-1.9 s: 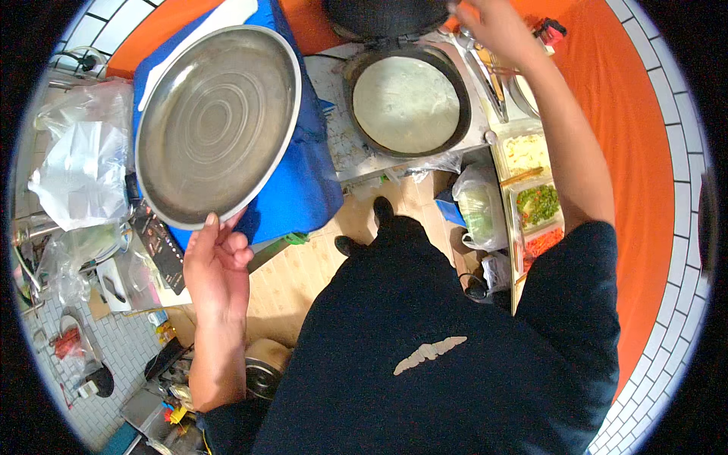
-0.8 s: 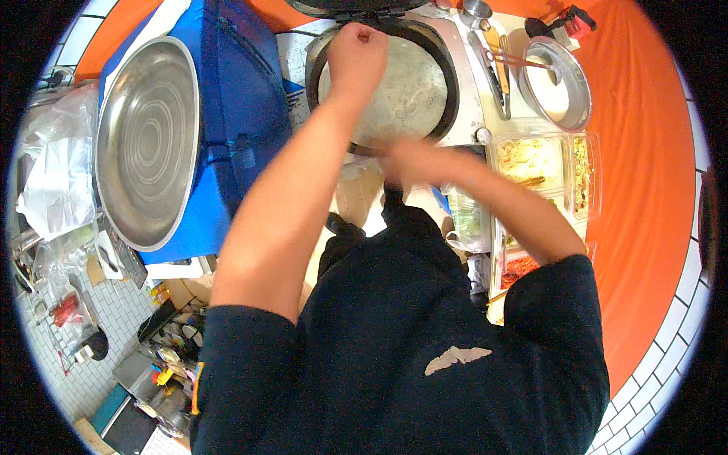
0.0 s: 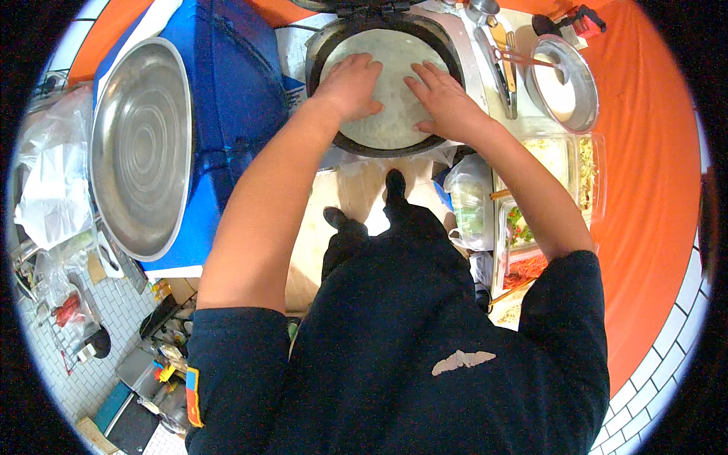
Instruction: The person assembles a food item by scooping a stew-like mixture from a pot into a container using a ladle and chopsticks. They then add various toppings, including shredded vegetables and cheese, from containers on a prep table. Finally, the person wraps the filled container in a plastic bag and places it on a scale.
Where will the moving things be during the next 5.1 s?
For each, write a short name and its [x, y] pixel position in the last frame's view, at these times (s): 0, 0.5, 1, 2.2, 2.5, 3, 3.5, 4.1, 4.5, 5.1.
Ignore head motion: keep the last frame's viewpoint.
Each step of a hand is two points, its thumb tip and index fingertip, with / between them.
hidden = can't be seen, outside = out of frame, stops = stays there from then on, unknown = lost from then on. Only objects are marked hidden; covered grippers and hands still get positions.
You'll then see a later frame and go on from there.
thin round flatbread: [389, 89] [385, 87] [386, 87] [390, 83] [386, 72] [399, 43] hidden [92, 218] [92, 218] [113, 176]
right hand: [423, 120]/[409, 76] [409, 131]/[391, 75] [412, 133]/[392, 83] [409, 135]/[408, 130] [412, 110]/[414, 105] [433, 40]/[437, 34] unknown

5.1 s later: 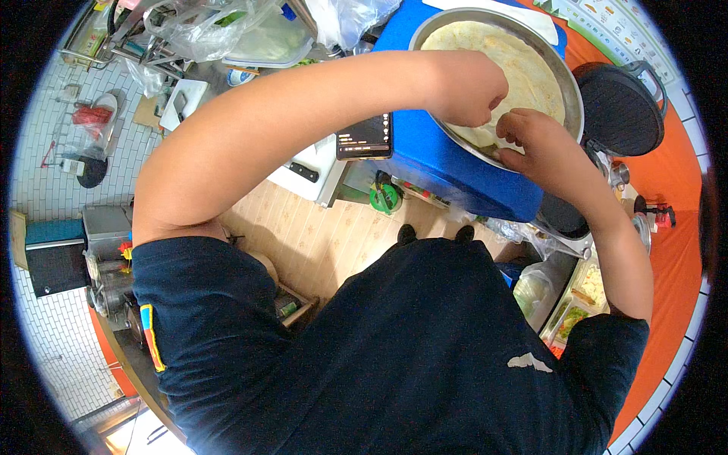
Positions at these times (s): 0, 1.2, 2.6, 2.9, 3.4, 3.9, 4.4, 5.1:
thin round flatbread: [506, 77] [506, 95] [491, 92] [499, 79] [500, 87] stops
left hand: [484, 112]/[480, 108] [432, 113]/[453, 100] [429, 44]/[429, 31] [443, 128]/[450, 115] [415, 114]/[423, 110] [467, 171]/[498, 153] [442, 115]/[449, 100] [429, 97]/[424, 81]
right hand: [505, 148]/[507, 138] [573, 165]/[551, 137] [522, 34]/[527, 33] [492, 147]/[490, 134] [502, 146]/[498, 132] [559, 162]/[551, 151] [562, 125]/[561, 115] [548, 48]/[550, 45]

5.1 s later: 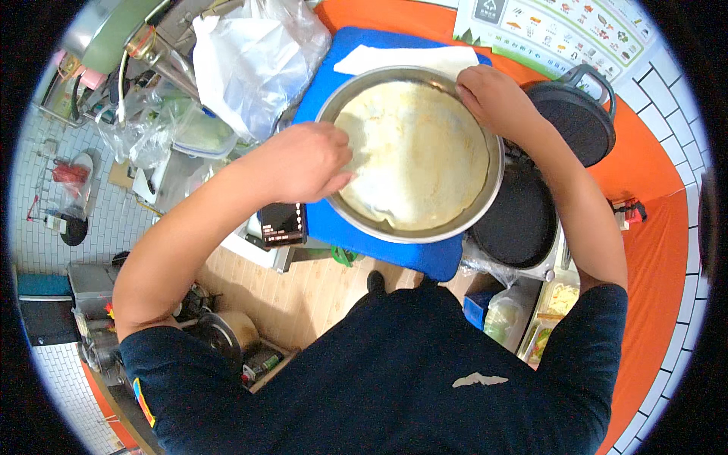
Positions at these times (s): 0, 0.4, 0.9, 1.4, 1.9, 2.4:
white cloth: [404, 58] [395, 58] [404, 56] [448, 65] [439, 35] outside
left hand: [338, 177]/[332, 162] [363, 56]/[356, 55] [361, 21]/[356, 19] [445, 58]/[436, 53] [436, 10]/[427, 5] outside
right hand: [464, 89]/[467, 84] [427, 57]/[426, 58] [450, 69]/[449, 64] [460, 55]/[460, 51] [445, 2]/[449, 3] outside

